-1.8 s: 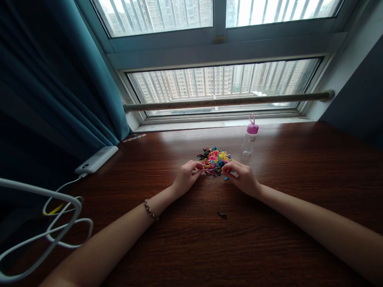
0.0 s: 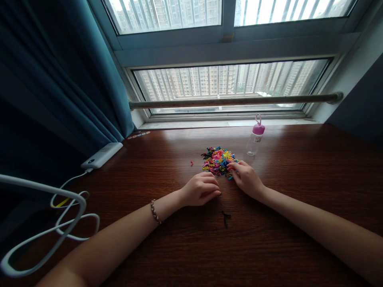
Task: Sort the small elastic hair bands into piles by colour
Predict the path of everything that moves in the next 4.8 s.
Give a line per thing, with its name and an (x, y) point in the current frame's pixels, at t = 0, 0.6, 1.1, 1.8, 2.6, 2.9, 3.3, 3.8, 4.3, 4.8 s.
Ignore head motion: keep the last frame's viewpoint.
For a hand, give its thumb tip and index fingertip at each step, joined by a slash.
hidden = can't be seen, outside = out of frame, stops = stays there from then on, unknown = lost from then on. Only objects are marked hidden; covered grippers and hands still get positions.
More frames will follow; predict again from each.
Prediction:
black elastic hair band: hidden (217, 185) (218, 182) (223, 200) (232, 228) stops
black elastic hair band: hidden hidden hidden hidden hidden (222, 193) (222, 224) stops
black elastic hair band: hidden hidden hidden hidden hidden hidden (205, 156) (202, 155) (216, 179) (227, 213)
left hand: (219, 195)/(221, 196) (214, 176)/(214, 180) (217, 184)/(219, 181) (221, 190)/(222, 186) (226, 201)/(228, 201) (201, 163)/(204, 155) (204, 166)/(205, 159) (200, 162)/(201, 156) (213, 182)/(215, 182) (222, 215)/(225, 213)
right hand: (233, 170)/(227, 168) (231, 175)/(224, 176) (235, 168)/(230, 170) (231, 171)/(227, 167) (233, 165)/(230, 165) (224, 191)/(222, 192) (227, 177)/(222, 177) (228, 173)/(222, 174) (232, 168)/(229, 166) (232, 165)/(231, 166)

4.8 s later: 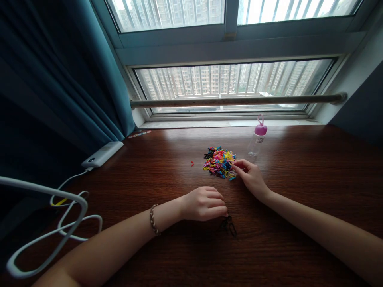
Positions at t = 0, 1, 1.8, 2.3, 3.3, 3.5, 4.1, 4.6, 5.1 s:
black elastic hair band: (228, 214) hidden hidden (231, 246) stops
black elastic hair band: hidden (233, 165) (222, 211) stops
black elastic hair band: hidden hidden hidden hidden hidden hidden hidden (230, 166) (235, 182)
black elastic hair band: hidden hidden hidden hidden (201, 161) (203, 160) (203, 160) (202, 159) (210, 165)
left hand: (223, 216)/(226, 215) (224, 220)/(226, 218) (207, 167)/(209, 160) (206, 169)/(208, 160) (199, 161)/(201, 162) (200, 161)/(201, 162) (201, 161)/(202, 162) (200, 162)/(202, 159) (206, 168)/(211, 166)
right hand: (234, 166)/(232, 167) (235, 165)/(232, 164) (227, 191)/(223, 194) (230, 174)/(227, 178) (229, 175)/(225, 176) (227, 176)/(220, 169) (233, 168)/(226, 163) (233, 169)/(231, 167) (220, 228)/(222, 225)

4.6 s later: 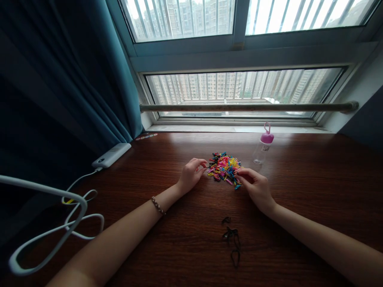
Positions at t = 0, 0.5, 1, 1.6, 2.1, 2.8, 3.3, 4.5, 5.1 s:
black elastic hair band: (235, 173) (241, 190) (247, 213) stops
black elastic hair band: (208, 165) (216, 171) (241, 232) hidden hidden hidden hidden hidden hidden
left hand: (205, 168)/(208, 164) (211, 174)/(216, 172) (236, 230)/(241, 231) (216, 178)/(216, 182) (217, 182)/(219, 184) (218, 181)/(218, 185) (217, 182)/(219, 184) (214, 180)/(220, 174) (218, 184)/(226, 181)
right hand: (239, 177)/(237, 174) (226, 238)/(228, 235) (241, 173)/(238, 177) (247, 176)/(244, 169) (240, 174)/(239, 169) (242, 173)/(239, 169) (241, 174)/(238, 171) (229, 190)/(229, 195) (229, 191)/(230, 196)

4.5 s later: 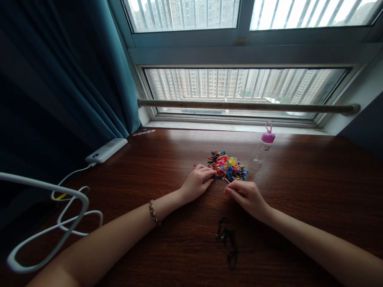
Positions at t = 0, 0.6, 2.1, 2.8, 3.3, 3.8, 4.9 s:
black elastic hair band: hidden hidden (209, 169) (230, 225) (233, 226) (233, 226) hidden
left hand: (213, 180)/(219, 174) (216, 184)/(225, 181) (209, 172)/(210, 170) (223, 228)/(231, 233) (207, 161)/(207, 160) (208, 159)/(208, 159) (234, 229)/(232, 230)
right hand: (228, 190)/(228, 195) (228, 191)/(228, 197) (229, 191)/(227, 196) (245, 171)/(246, 167) (249, 165)/(248, 162) (248, 166)/(247, 164) (248, 167)/(244, 165)

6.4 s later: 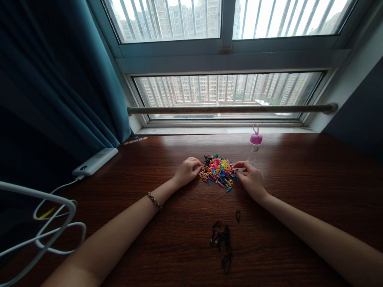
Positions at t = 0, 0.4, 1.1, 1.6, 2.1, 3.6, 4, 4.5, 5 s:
black elastic hair band: hidden hidden (232, 168) (219, 185) (216, 216) stops
black elastic hair band: hidden hidden hidden hidden hidden hidden (198, 160) (205, 166) (215, 205)
left hand: (202, 167)/(204, 168) (202, 167)/(204, 168) (202, 167)/(204, 168) (201, 167)/(203, 168) (204, 169)/(206, 167) (197, 168)/(196, 169) (197, 160)/(197, 160) (205, 168)/(204, 168) (215, 182)/(217, 182)
right hand: (236, 170)/(235, 168) (234, 177)/(231, 170) (235, 170)/(234, 165) (225, 185)/(224, 182) (219, 207)/(219, 213) (238, 166)/(234, 175) (235, 172)/(233, 173) (234, 176)/(232, 170) (233, 175)/(232, 170)

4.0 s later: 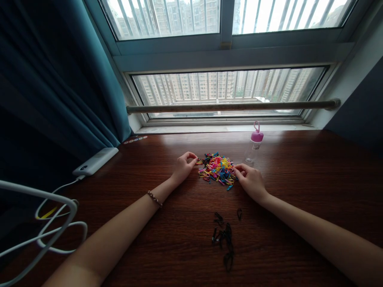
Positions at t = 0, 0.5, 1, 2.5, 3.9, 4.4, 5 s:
black elastic hair band: (199, 159) (205, 165) (216, 203) stops
black elastic hair band: hidden hidden hidden (204, 161) (201, 162) (201, 163) (195, 155)
left hand: (197, 159)/(197, 159) (205, 167)/(205, 166) (215, 180)/(218, 181) (197, 160)/(199, 160) (199, 164)/(199, 162) (199, 163)/(200, 163) (196, 158)/(193, 158)
right hand: (235, 170)/(233, 171) (235, 174)/(233, 168) (234, 173)/(233, 168) (234, 172)/(231, 168) (236, 168)/(234, 167) (235, 171)/(231, 170) (229, 180)/(225, 180)

